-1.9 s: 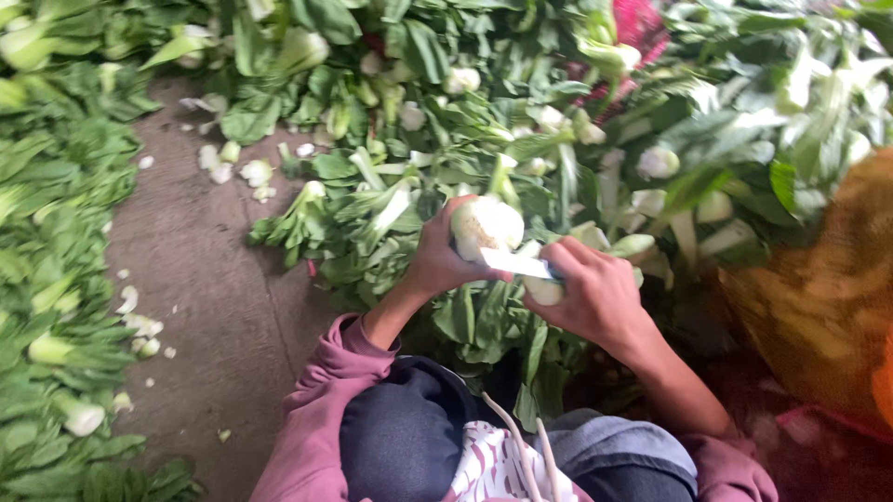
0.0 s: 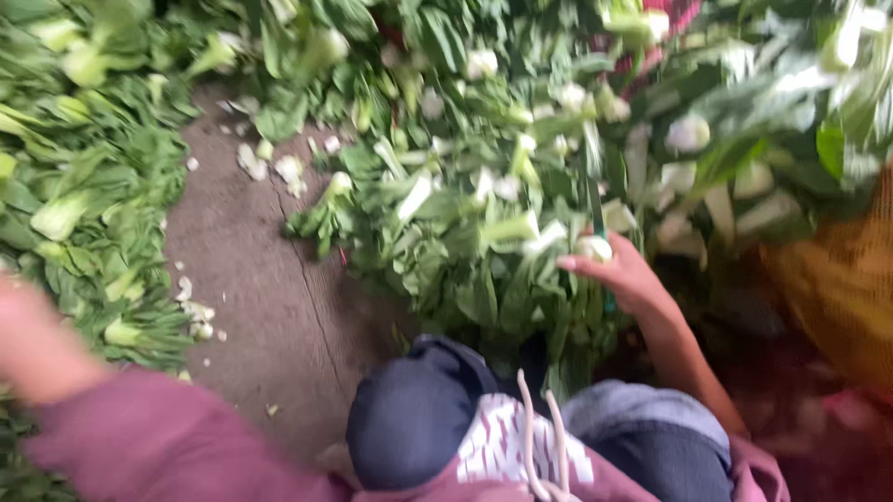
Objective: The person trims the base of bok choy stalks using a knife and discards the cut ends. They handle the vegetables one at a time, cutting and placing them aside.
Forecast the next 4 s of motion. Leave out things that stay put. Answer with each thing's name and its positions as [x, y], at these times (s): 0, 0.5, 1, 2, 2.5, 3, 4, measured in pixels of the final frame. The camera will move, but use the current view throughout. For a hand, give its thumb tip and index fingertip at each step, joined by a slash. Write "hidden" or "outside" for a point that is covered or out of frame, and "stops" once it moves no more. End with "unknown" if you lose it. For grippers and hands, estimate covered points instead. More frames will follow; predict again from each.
knife with teal handle: [597, 216] [561, 261] [599, 251] outside outside [539, 141] [617, 307]
slender bok choy: [592, 257] [528, 270] hidden hidden hidden hidden hidden
armful of loose bok choy leaves: [481, 258] [481, 258] [481, 258] [481, 258] [481, 258] [481, 258] [508, 275]
right hand: [568, 264]/[572, 245] [558, 257]/[545, 243] [582, 248]/[565, 251] [399, 380]/[385, 354] [386, 400]/[372, 384] [536, 193]/[515, 182] [606, 296]/[599, 299]

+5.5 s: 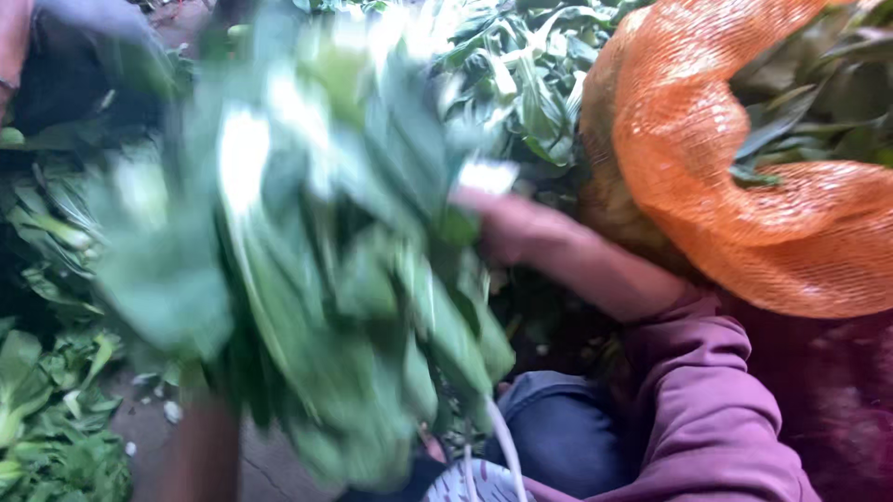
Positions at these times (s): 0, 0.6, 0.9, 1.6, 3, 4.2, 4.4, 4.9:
knife with teal handle: hidden outside [612, 91] [557, 278] [519, 302] [440, 283] [438, 306] [419, 340]
armful of loose bok choy leaves: [307, 237] [547, 8] [522, 48] [522, 48] hidden hidden hidden hidden
pale green bok choy: hidden hidden hidden hidden [338, 299] [366, 350] [383, 339] [397, 348]
plump bok choy: hidden hidden hidden hidden [278, 261] [273, 310] stops
plump bok choy: hidden hidden hidden hidden [317, 269] [240, 314] stops
left hand: [272, 265]/[279, 242] [543, 67]/[535, 45] [424, 212]/[429, 204] [352, 171]/[293, 123] [286, 325]/[272, 322] [352, 365]/[346, 314] [403, 359]/[381, 312] [424, 366]/[408, 330]
right hand: [447, 197]/[419, 198] outside [665, 31]/[661, 42] [540, 294]/[541, 304] [500, 311]/[504, 325] [439, 282]/[446, 286] [429, 288]/[452, 302] [410, 322]/[431, 327]

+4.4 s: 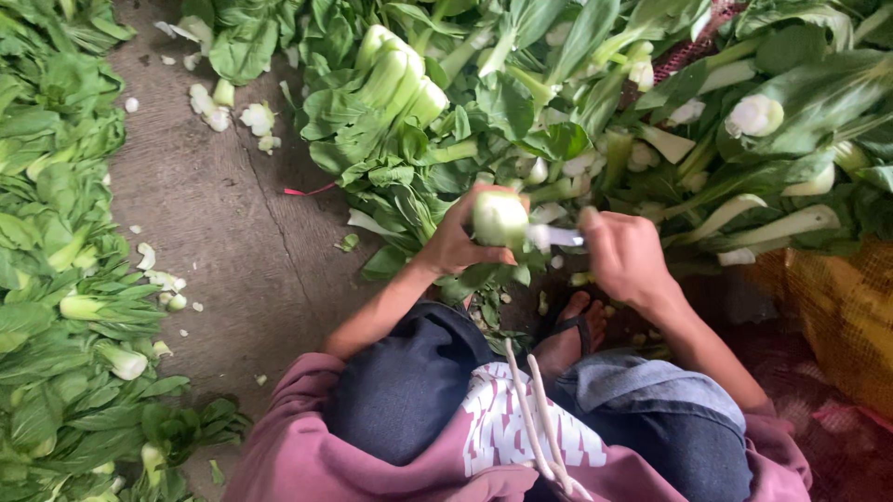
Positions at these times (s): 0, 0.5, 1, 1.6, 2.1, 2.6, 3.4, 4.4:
knife with teal handle: [580, 237] [536, 255] [579, 212] [572, 200] [637, 187] [556, 238] [617, 204] [687, 160]
pale green bok choy: [498, 223] [497, 236] [499, 255] [549, 225] [612, 218] [550, 263] [599, 231] [642, 222]
plump bok choy: [389, 86] [389, 86] [389, 86] [389, 86] [395, 67] [478, 204] [518, 230] [589, 206]
left hand: [510, 263]/[511, 190] [515, 275]/[520, 226] [507, 287]/[517, 244] [530, 254]/[524, 225] [432, 84]/[376, 30] [507, 257]/[475, 167] [528, 280]/[520, 206] [510, 147]/[495, 126]
right hand: [593, 216]/[594, 242] [544, 234]/[555, 250] [578, 205]/[583, 226] [550, 247]/[579, 197] [584, 246]/[604, 195] [541, 286]/[569, 226] [578, 257]/[617, 212] [647, 219]/[652, 176]

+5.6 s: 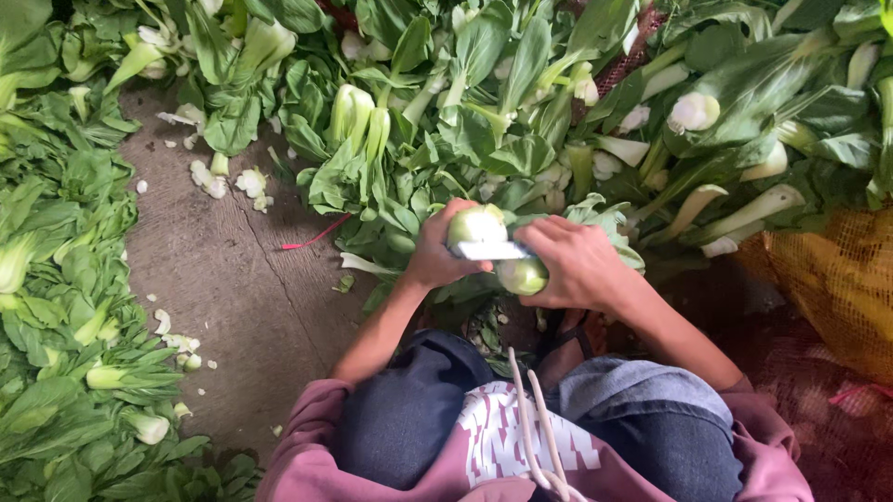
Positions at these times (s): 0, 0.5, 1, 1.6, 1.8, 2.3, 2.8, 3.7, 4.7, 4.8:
knife with teal handle: [516, 251] [560, 197] [515, 272] [568, 223] [577, 211] [597, 175] [615, 141] [579, 218] [545, 264] [537, 274]
pale green bok choy: [523, 275] [561, 228] [524, 297] [559, 248] [556, 264] [687, 165] [498, 153] hidden hidden hidden
plump bok choy: [476, 233] [486, 259] [488, 246] [487, 256] [510, 232] [625, 144] [456, 139] hidden hidden hidden
left hand: [491, 270]/[481, 211] [481, 290]/[496, 243] [482, 283]/[493, 233] [471, 274]/[505, 238] [495, 223]/[511, 195] [514, 81]/[470, 28] [490, 194]/[486, 141] [177, 148]/[171, 156] [514, 295]/[495, 223] [523, 290]/[497, 230]
right hand: [526, 294]/[523, 236] [546, 257]/[560, 205] [533, 320]/[525, 258] [544, 281]/[554, 231] [559, 280]/[555, 226] [642, 156]/[642, 116] [619, 120]/[610, 99] [564, 222]/[563, 218] [553, 254]/[564, 264] [552, 255]/[555, 265]

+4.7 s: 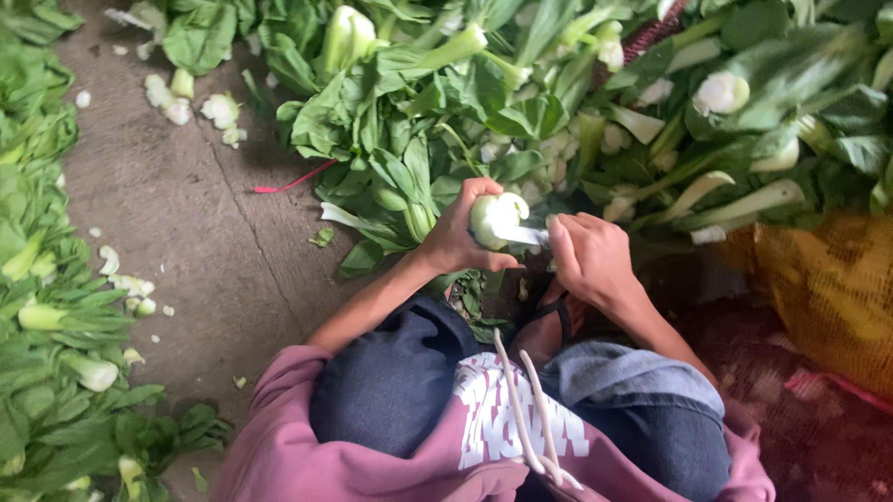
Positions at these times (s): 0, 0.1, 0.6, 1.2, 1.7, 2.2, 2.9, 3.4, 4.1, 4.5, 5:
knife with teal handle: [541, 237] [534, 246] [582, 206] [670, 188] [515, 251] [542, 220] [553, 197] [626, 178] [532, 230] [581, 220] [531, 235]
leafy bok choy: [498, 220] [499, 223] [494, 209] [620, 233] [510, 269] [539, 241] [526, 234] [583, 230] [524, 248] [567, 242] [525, 254]
small green bok choy: [413, 209] [413, 209] [413, 209] [418, 223] [471, 228] [482, 245] [497, 210] [550, 203] [508, 210] [559, 209] [532, 217]
large bok choy: [345, 45] [345, 45] [345, 45] [345, 45] [345, 45] [345, 45] [345, 45] [346, 38] [460, 186] [469, 196] [484, 198]
left hand: [508, 265]/[495, 190] [516, 260]/[496, 197] [523, 240]/[490, 191] [402, 226]/[433, 215] [493, 261]/[481, 214] [490, 278]/[488, 231] [477, 196]/[485, 169] [359, 25]/[338, 31] [466, 228]/[463, 159] [480, 240]/[465, 162] [504, 246]/[472, 162]
right hand: [552, 227]/[559, 239] [552, 229]/[551, 238] [584, 200]/[564, 217] [627, 245]/[628, 205] [507, 284]/[523, 242] [526, 258]/[547, 219] [515, 251]/[517, 216] [594, 235]/[592, 191] [516, 272]/[530, 216] [553, 266]/[579, 216] [516, 270]/[540, 232]

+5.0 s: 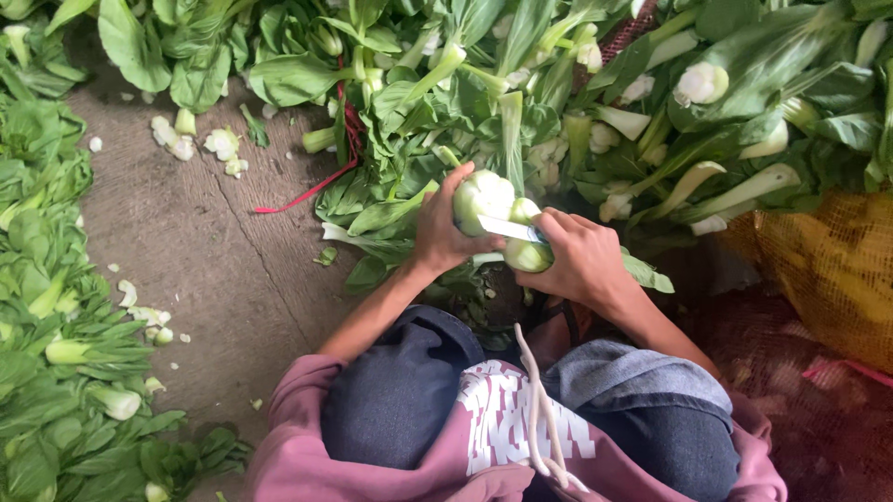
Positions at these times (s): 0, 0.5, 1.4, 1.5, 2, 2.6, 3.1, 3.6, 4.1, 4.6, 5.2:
knife with teal handle: [532, 234] [526, 238] [625, 171] [630, 162] [544, 145] [515, 141] [555, 192] [543, 224] [576, 247] [560, 261] [556, 248]
leafy bok choy: [527, 254] [524, 256] [594, 214] [595, 203] [520, 176] [484, 176] [239, 203] hidden hidden hidden hidden
small green bok choy: [523, 213] [521, 219] [571, 191] [574, 179] [497, 174] [462, 172] [204, 198] hidden hidden hidden hidden
large bok choy: [483, 202] [490, 211] [473, 224] [458, 219] [447, 208] [417, 201] [125, 268] hidden hidden hidden hidden
bunch of bok choy: hidden hidden hidden hidden hidden hidden hidden hidden outside outside [406, 177]
left hand: [506, 248]/[468, 167] [512, 250]/[471, 184] [430, 178]/[487, 186] [429, 179]/[484, 159] [441, 145]/[488, 123] [416, 149]/[464, 137] [93, 187]/[109, 139] unknown
right hand: [519, 270]/[541, 231] [519, 275]/[536, 235] [577, 227]/[595, 185] [571, 210]/[592, 172] [522, 174]/[519, 148] [520, 150]/[506, 146] [549, 169]/[538, 171] [532, 216]/[524, 216] [568, 245]/[558, 244] [550, 263]/[542, 264] [545, 251]/[538, 247]

